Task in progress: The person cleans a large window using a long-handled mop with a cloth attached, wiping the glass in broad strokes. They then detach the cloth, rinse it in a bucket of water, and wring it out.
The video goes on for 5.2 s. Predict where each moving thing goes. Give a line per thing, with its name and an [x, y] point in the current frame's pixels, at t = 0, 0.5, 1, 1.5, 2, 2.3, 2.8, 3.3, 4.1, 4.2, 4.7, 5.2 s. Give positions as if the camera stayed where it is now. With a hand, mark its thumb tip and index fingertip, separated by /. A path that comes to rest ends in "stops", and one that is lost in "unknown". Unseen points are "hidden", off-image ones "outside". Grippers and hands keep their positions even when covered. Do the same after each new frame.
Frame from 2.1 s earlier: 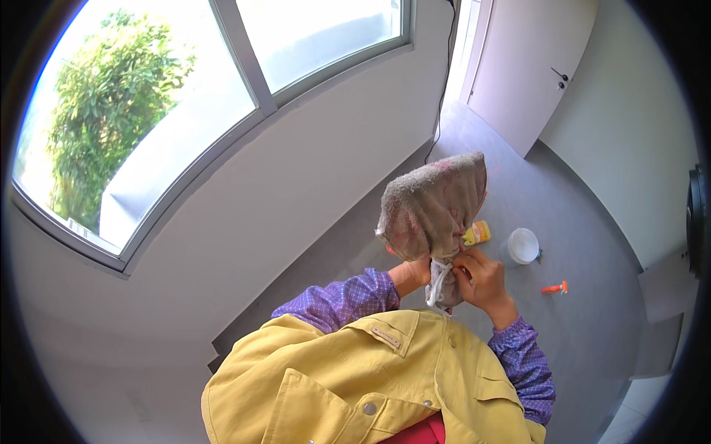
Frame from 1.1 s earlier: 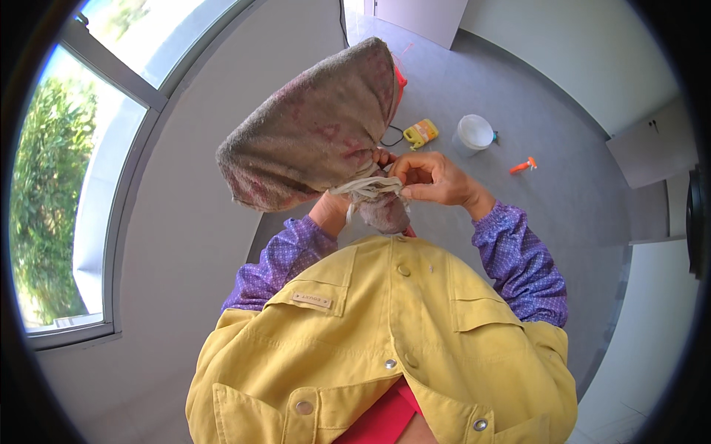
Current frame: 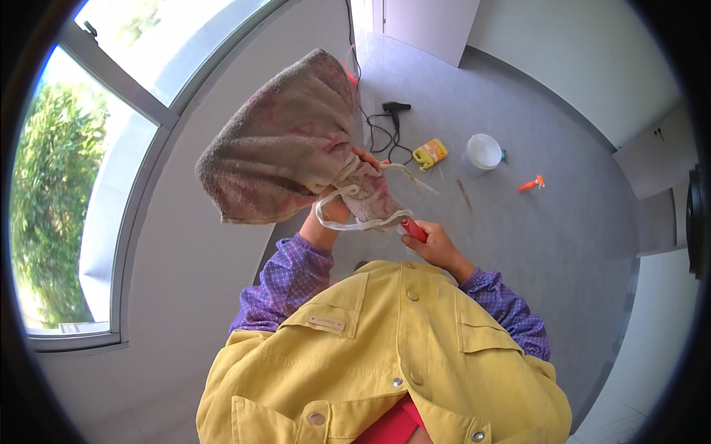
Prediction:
gray-pink cloth: [289, 144] [370, 92] [393, 111] [381, 185] [439, 108] [455, 134] [397, 208] [515, 138] [412, 198] [440, 153] [532, 163] [519, 191]
red long-handled broom: [411, 228] [453, 216] [471, 225] [488, 243] [489, 229] [503, 239] [489, 259] [520, 247] [495, 255] [505, 250] [514, 248] [509, 264]
white tie string: [339, 200] [384, 165] [405, 149] [407, 217] [392, 161] [377, 164] [381, 156] [402, 155] [413, 210] [406, 204] [397, 177] [334, 191]
left hand: [340, 166]/[359, 153] [380, 172]/[382, 166] [409, 146]/[401, 146] [315, 106]/[314, 111] [325, 193]/[329, 198] [364, 184]/[370, 190] [341, 66]/[343, 74] [311, 169]/[311, 179] [318, 73]/[318, 68] [296, 110]/[296, 113] [280, 187]/[281, 191] [126, 113]/[132, 109]
right hand: [401, 240]/[411, 239] [439, 217]/[446, 222] [460, 224]/[474, 224] [485, 245]/[497, 240] [484, 229]/[485, 233] [495, 237]/[506, 239] [492, 264]/[503, 259] [515, 244]/[521, 249] [500, 261]/[510, 258] [503, 257]/[513, 255] [511, 244]/[505, 256] [507, 261]/[511, 264]

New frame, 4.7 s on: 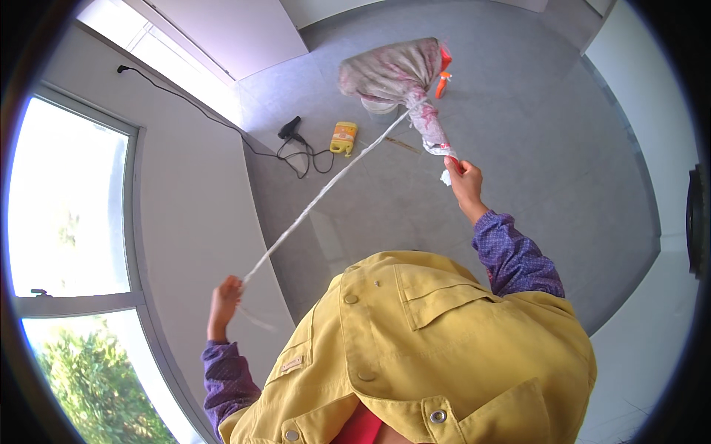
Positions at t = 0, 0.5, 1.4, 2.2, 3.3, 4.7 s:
gray-pink cloth: [397, 78] [413, 108] [412, 111] [428, 122] [342, 93] [395, 74]
red long-handled broom: [451, 160] [464, 175] [484, 175] [509, 191] [478, 169] [473, 103]
white tie string: [331, 183] [293, 238] [237, 291] [314, 281] stops
left hand: [233, 285]/[236, 286] [105, 324]/[106, 318] [210, 289]/[212, 292] [319, 202]/[337, 210] [322, 85]/[339, 89] [374, 49]/[385, 60]
right hand: [445, 160]/[450, 173] [458, 174]/[466, 172] [470, 174]/[471, 179] [491, 180]/[492, 182] [497, 192]/[500, 199] [422, 87]/[422, 83]

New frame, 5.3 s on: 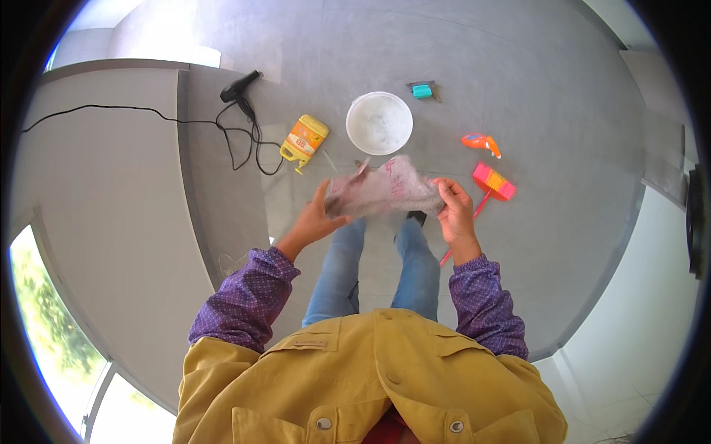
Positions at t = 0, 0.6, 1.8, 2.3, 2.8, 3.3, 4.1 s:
gray-pink cloth: [384, 191] [379, 121] [376, 131] [376, 127] [377, 136] [378, 121] [380, 130]
left hand: [347, 216]/[332, 187] [363, 147]/[360, 145] [369, 135]/[363, 126] [368, 121]/[375, 122] [365, 126]/[371, 133] [366, 111]/[366, 113] [365, 117]/[373, 120]
right hand: [442, 185]/[435, 182] [405, 120]/[402, 113] [385, 123]/[391, 118] [367, 131]/[371, 129] [376, 116]/[380, 114] [378, 124]/[379, 120] [381, 114]/[386, 116]

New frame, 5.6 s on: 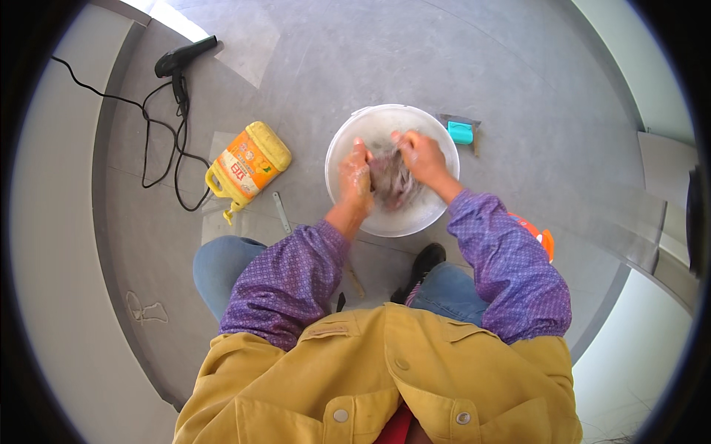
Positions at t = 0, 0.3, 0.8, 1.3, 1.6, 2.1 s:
left hand: [359, 140]/[372, 161] [370, 139]/[376, 153] [375, 141]/[389, 156] [362, 137]/[375, 155] [378, 149]/[381, 158] [377, 145]/[396, 155]
right hand: [393, 138]/[402, 146] [400, 169]/[395, 150] [390, 160]/[397, 157] [393, 144]/[404, 148] [406, 169]/[408, 153] [385, 152]/[394, 153]

